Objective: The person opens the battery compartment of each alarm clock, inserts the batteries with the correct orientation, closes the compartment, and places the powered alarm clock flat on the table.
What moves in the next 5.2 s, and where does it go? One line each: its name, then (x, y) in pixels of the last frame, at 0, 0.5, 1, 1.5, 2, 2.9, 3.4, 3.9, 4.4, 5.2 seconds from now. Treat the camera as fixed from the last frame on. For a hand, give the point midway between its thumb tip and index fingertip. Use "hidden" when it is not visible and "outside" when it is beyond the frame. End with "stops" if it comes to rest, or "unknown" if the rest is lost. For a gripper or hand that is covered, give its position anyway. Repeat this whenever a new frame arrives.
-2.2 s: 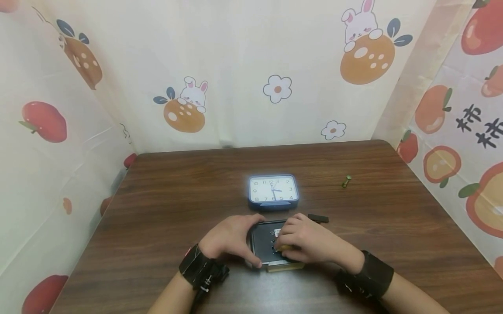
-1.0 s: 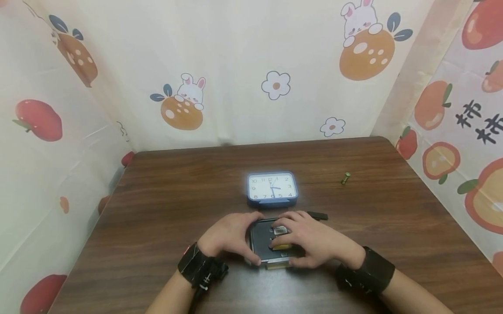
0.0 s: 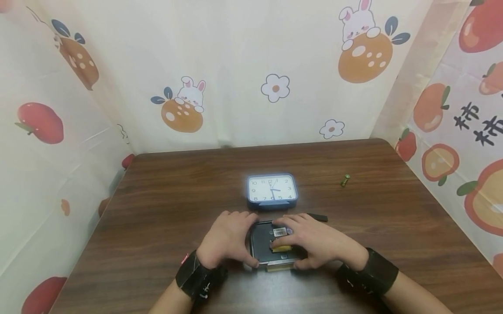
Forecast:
right hand: (283, 260) (282, 261) (282, 261) (283, 262) (283, 263) (285, 263) (286, 263) (282, 248) (285, 238) (308, 217)

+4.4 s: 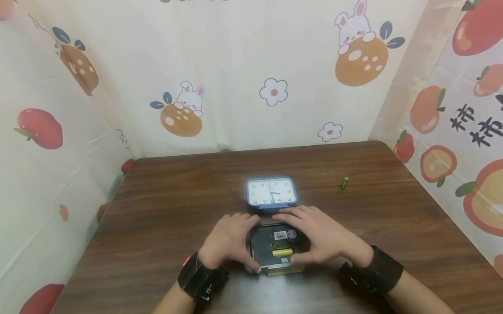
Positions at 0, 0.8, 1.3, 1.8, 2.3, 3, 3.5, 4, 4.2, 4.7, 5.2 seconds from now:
black battery cover: (317, 220) (317, 220) (316, 220) (316, 219) (316, 219) (312, 212) (305, 211) (302, 217) (300, 216) (294, 231) (287, 247)
right hand: (283, 240) (306, 219) (313, 221) (315, 223) (318, 224) (314, 217) (310, 216) (303, 218) (301, 218) (296, 233) (287, 252)

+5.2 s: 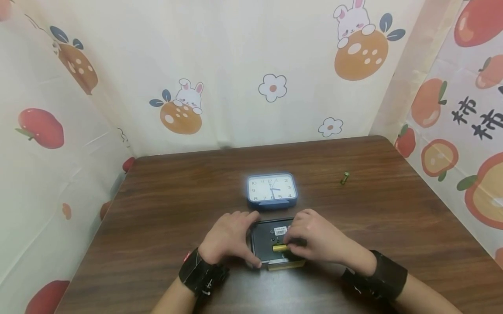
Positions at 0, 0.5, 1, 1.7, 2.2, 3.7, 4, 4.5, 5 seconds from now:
right hand: (288, 248) (287, 252) (285, 253) (284, 252) (286, 254) (287, 253) (287, 254) (281, 233) (282, 231)

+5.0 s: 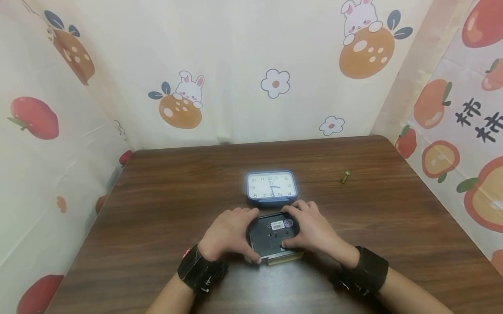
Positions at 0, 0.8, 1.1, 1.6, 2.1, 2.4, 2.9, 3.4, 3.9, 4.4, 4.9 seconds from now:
yellow alarm clock with black back: (278, 237) (280, 237) (283, 238) (284, 241) (290, 238) (294, 237) (298, 237) (295, 235) stops
left hand: (260, 240) (261, 241) (267, 240) (270, 243) (275, 242) (278, 241) (285, 245) (283, 243) (285, 243) (287, 233) (290, 232)
right hand: (282, 229) (290, 228) (301, 234) (303, 235) (310, 231) (313, 227) (309, 224) (301, 226) (296, 230) (302, 232) (298, 238)

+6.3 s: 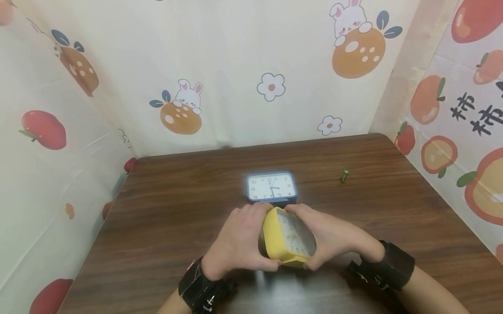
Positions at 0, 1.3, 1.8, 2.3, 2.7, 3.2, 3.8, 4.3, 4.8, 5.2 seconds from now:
yellow alarm clock with black back: (288, 236) (283, 253) (283, 254) (283, 254) (289, 254) stops
left hand: (277, 236) (268, 258) (267, 259) (268, 259) (256, 234) (252, 208) (245, 193) (249, 187) (252, 192) (254, 192)
right hand: (295, 237) (283, 255) (282, 255) (282, 255) (288, 241) (303, 210) (301, 188) (296, 185) (293, 189) (291, 189)

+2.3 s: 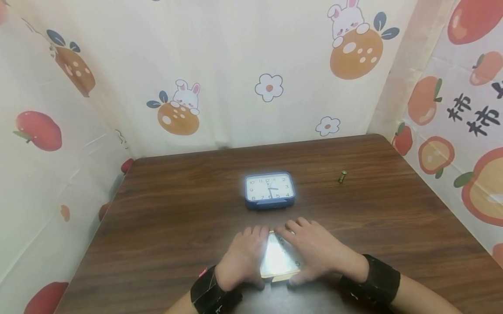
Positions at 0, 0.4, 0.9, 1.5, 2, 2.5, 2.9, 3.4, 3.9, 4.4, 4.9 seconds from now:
blue alarm clock: (270, 189) (270, 189) (270, 189) (270, 189) (270, 189) (272, 192) (271, 192) (271, 191) (273, 189) (275, 188) (280, 188)
left hand: (267, 261) (255, 236) (250, 209) (243, 194) (247, 189) (250, 193) (252, 193) (253, 193) (255, 193) (260, 195) (264, 196)
right hand: (281, 257) (287, 243) (301, 211) (300, 188) (294, 186) (292, 190) (290, 190) (290, 190) (292, 185) (293, 177) (291, 176)

